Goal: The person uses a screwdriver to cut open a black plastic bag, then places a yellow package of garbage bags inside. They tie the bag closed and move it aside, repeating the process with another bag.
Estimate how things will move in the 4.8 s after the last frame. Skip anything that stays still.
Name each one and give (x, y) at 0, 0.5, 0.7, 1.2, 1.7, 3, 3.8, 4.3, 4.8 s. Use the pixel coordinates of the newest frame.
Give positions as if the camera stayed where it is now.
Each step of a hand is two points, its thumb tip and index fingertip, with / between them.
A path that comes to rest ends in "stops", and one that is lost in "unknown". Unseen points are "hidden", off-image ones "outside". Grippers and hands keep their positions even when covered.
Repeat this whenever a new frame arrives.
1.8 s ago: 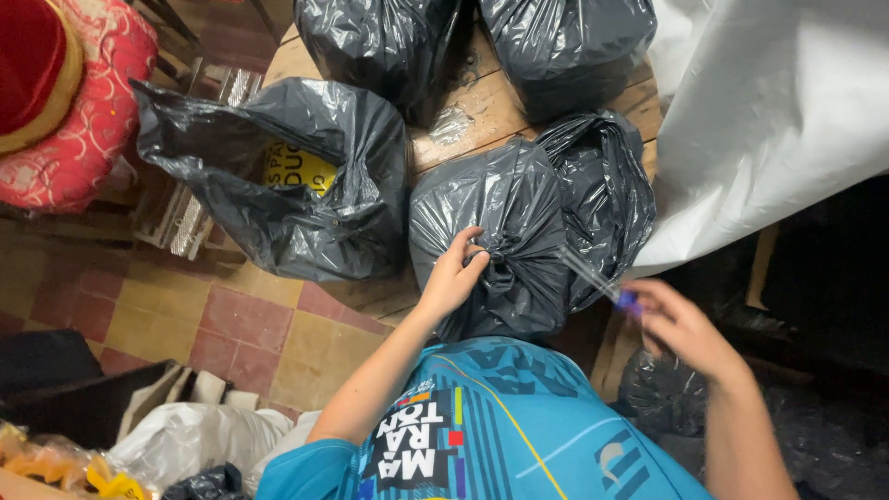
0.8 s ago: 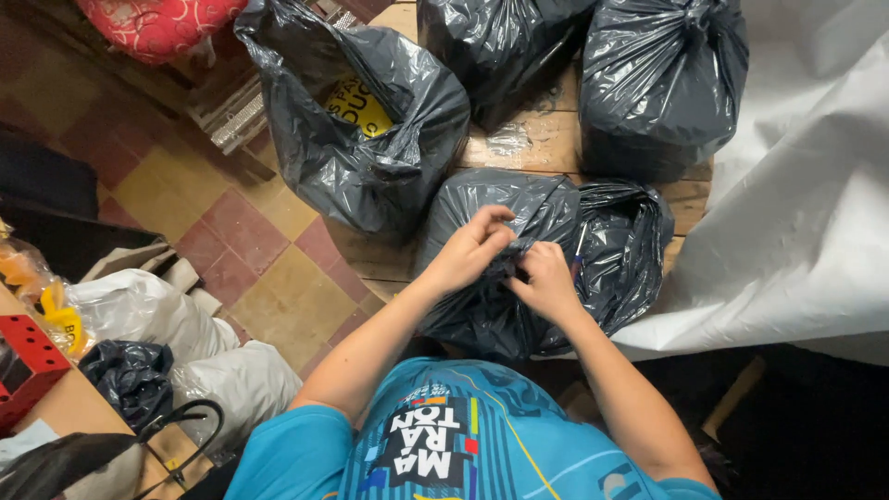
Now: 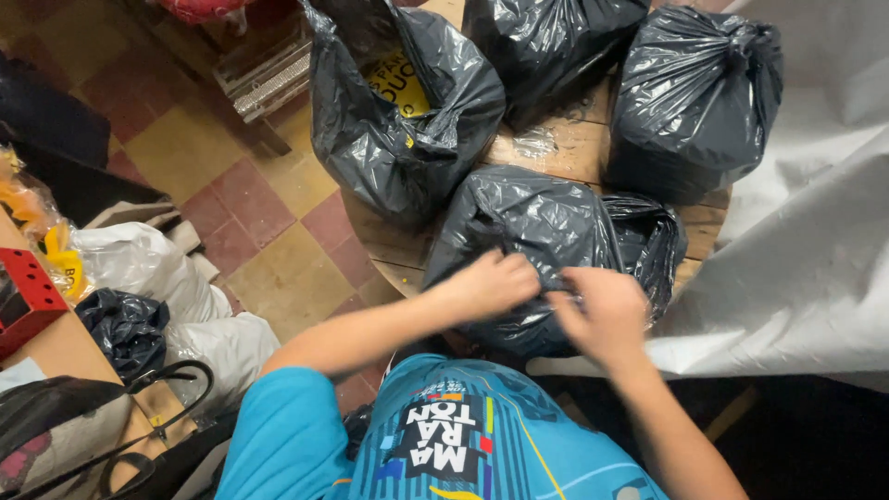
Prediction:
black plastic bag: (522, 257) (520, 266) (528, 260) (541, 264) (524, 263) (518, 258) (513, 255) (513, 257) (520, 253)
stack of yellow garbage bag packages: hidden hidden (541, 230) (541, 230) (541, 230) (560, 228) (554, 231) (555, 233) (554, 221)
left hand: (520, 292)/(530, 287) (484, 337)/(489, 312) (482, 322)/(454, 314) (509, 224)/(509, 228) (481, 226)/(492, 219) (530, 227)/(531, 228) (522, 243)/(531, 223) (532, 234)/(535, 230) (528, 231)/(529, 229)
right hand: (551, 293)/(563, 273) (511, 377)/(514, 373) (564, 331)/(578, 322) (596, 248)/(600, 207) (600, 223)/(603, 215) (581, 211)/(585, 214) (565, 223)/(568, 227) (564, 226)/(579, 222) (571, 223)/(573, 229)

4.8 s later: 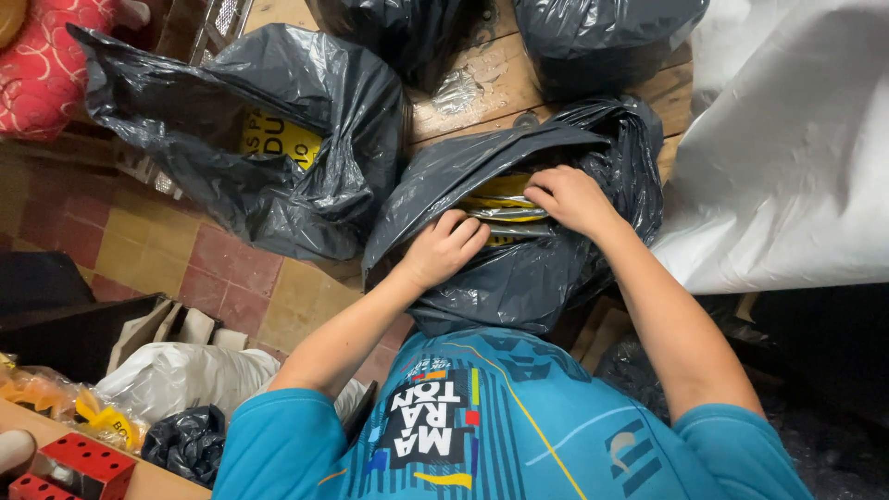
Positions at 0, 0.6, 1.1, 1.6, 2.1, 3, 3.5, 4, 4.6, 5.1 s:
black plastic bag: (493, 229) (490, 227) (489, 229) (489, 228) (491, 230) (519, 245) stops
black plastic bag: (271, 142) (271, 142) (271, 142) (271, 142) (271, 142) (271, 142) (271, 142) (271, 142) (257, 105) (287, 111)
stack of yellow garbage bag packages: (506, 208) (507, 210) (506, 209) (510, 206) (506, 211) (553, 255) (582, 321) (253, 269) (335, 240) (361, 201)
left hand: (484, 234)/(484, 230) (482, 223)/(485, 213) (473, 226)/(485, 211) (474, 221)/(481, 213) (476, 234)/(488, 203) (513, 252)/(530, 242) unknown
right hand: (526, 192)/(531, 193) (525, 207)/(528, 199) (517, 190)/(530, 181) (523, 178)/(533, 178) (516, 196)/(516, 178) (563, 291)/(597, 230) (491, 322)/(492, 252) (340, 294)/(311, 261) (372, 286)/(372, 263) (412, 202)/(397, 218)

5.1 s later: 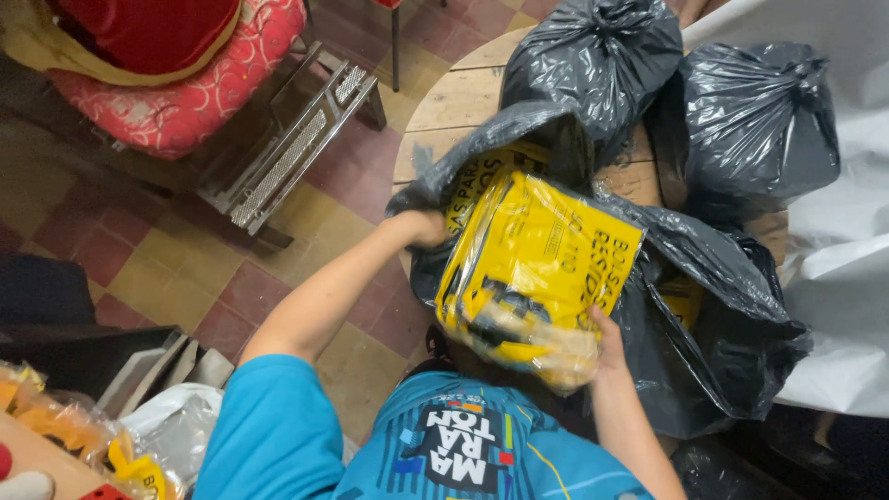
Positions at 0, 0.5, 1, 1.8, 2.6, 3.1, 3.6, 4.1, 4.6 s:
black plastic bag: (479, 187) (476, 228) (499, 247) (489, 233) (516, 229) stops
stack of yellow garbage bag packages: (542, 278) (546, 235) (513, 234) (495, 235) (503, 235) stops
stack of yellow garbage bag packages: (678, 299) (678, 299) (678, 299) (678, 299) (678, 299) (707, 308) (690, 302) (691, 304) (698, 307)
left hand: (448, 239)/(438, 239) (479, 340)/(451, 319) (542, 377)/(534, 367) (580, 197)/(578, 179) (645, 358)/(609, 347) (648, 313)/(657, 297) (620, 312)/(629, 293) (622, 317)/(631, 288) (632, 317)/(647, 305)
right hand: (594, 287)/(559, 298) (560, 237)/(552, 226) (530, 256)/(531, 242) (608, 193)/(607, 197) (692, 338)/(694, 329) (690, 231)/(672, 247) (694, 265)/(682, 267) (692, 268)/(681, 267) (704, 268)/(690, 266)

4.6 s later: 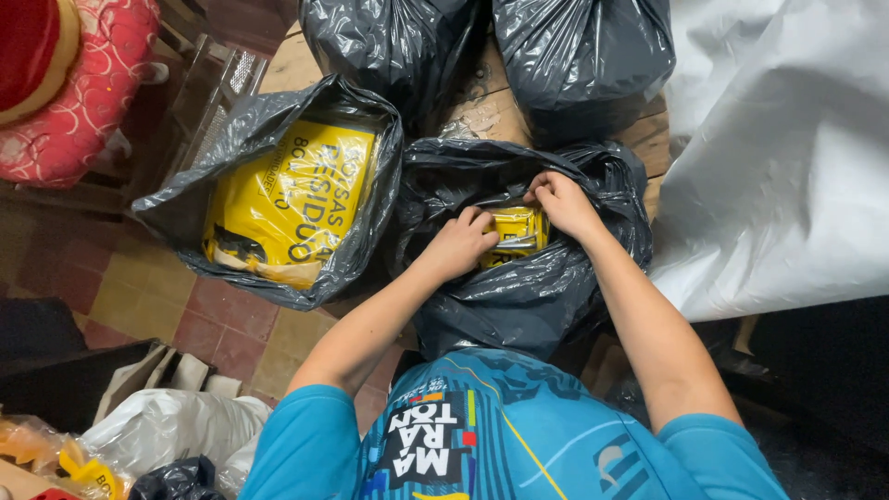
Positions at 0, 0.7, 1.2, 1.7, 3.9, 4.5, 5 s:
black plastic bag: (285, 194) (285, 194) (285, 194) (285, 194) (285, 194) (285, 194) (231, 150)
stack of yellow garbage bag packages: (513, 233) (515, 224) (511, 226) (511, 228) (287, 178) (303, 230) (334, 231)
left hand: (479, 254)/(491, 239) (483, 248)/(489, 223) (484, 245)/(492, 231) (493, 261)/(488, 226) outside (239, 261)/(228, 266) (222, 184)/(223, 164)
right hand: (537, 190)/(528, 189) (541, 192)/(532, 188) (526, 225)/(523, 220) (530, 207)/(533, 195) (322, 254)/(340, 209) (371, 258)/(384, 219) (387, 237)/(392, 214)

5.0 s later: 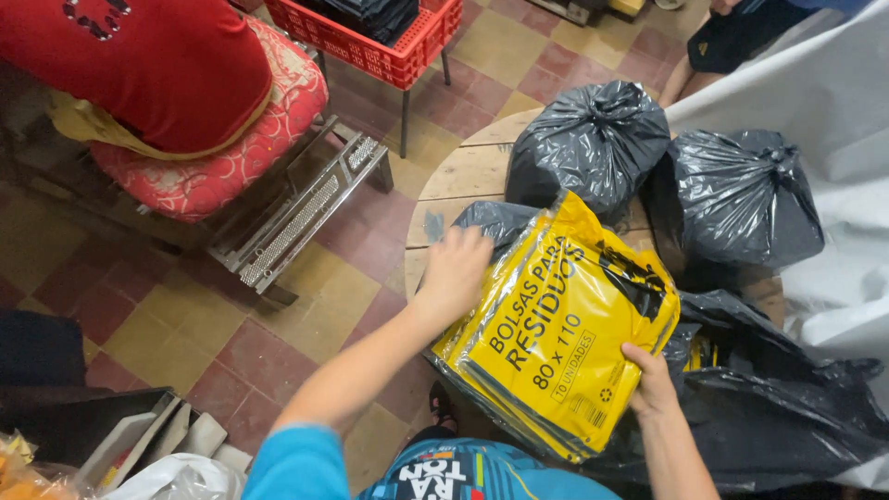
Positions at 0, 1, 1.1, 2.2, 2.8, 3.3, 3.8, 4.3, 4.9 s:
black plastic bag: (493, 243) (468, 252) (483, 264) (531, 305) (526, 277) (542, 302) (566, 269) (551, 271) (524, 293)
stack of yellow garbage bag packages: (558, 331) (533, 284) (531, 280) (540, 290) (548, 300) (548, 300) (554, 274) (538, 289) (548, 286)
left hand: (467, 268)/(475, 252) (417, 330)/(416, 314) (414, 366)/(416, 356) (635, 328)/(615, 319) (617, 240)/(599, 233) (478, 243)/(492, 200) (496, 196)/(491, 218) (501, 228)/(484, 204) (571, 182)/(570, 182)
right hand: (621, 347)/(615, 325) (587, 265)/(584, 253) (587, 260)/(583, 248) (578, 299)/(594, 268) (630, 224)/(634, 229) (630, 276)/(688, 269) (637, 298)/(638, 287) (634, 306)/(637, 282) (510, 409)/(537, 359)

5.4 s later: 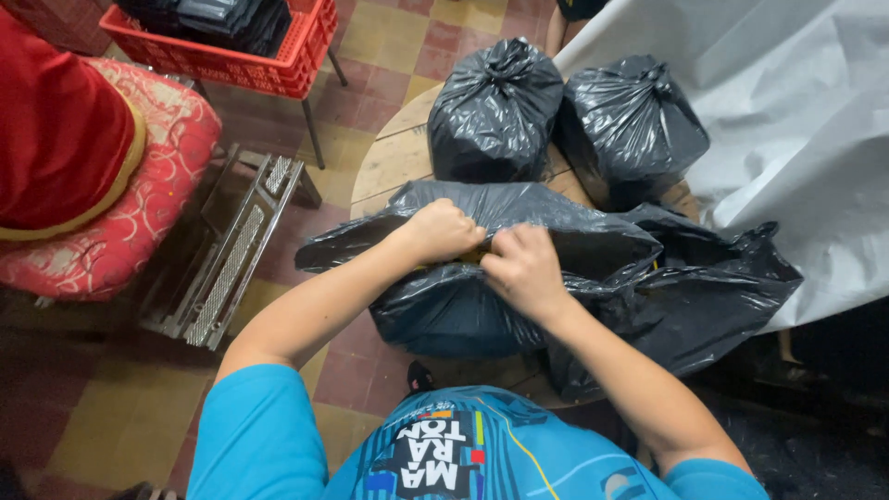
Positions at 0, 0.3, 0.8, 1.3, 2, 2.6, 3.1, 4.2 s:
black plastic bag: (472, 267) (460, 270) (468, 262) (469, 261) (469, 253) (498, 257) (475, 258) (471, 253)
left hand: (471, 233)/(467, 237) (462, 243)/(458, 248) (386, 287)/(392, 246) (371, 268)/(364, 234) (462, 261)/(463, 255) (463, 243)/(459, 257) (467, 248)/(465, 239) (459, 246)/(447, 248)
right hand: (491, 274)/(492, 267) (479, 245)/(484, 238) (486, 244)/(493, 240) (486, 246)/(493, 240) (487, 260)/(501, 249) (649, 240)/(667, 241) (484, 247)/(480, 226) (494, 252)/(500, 235)

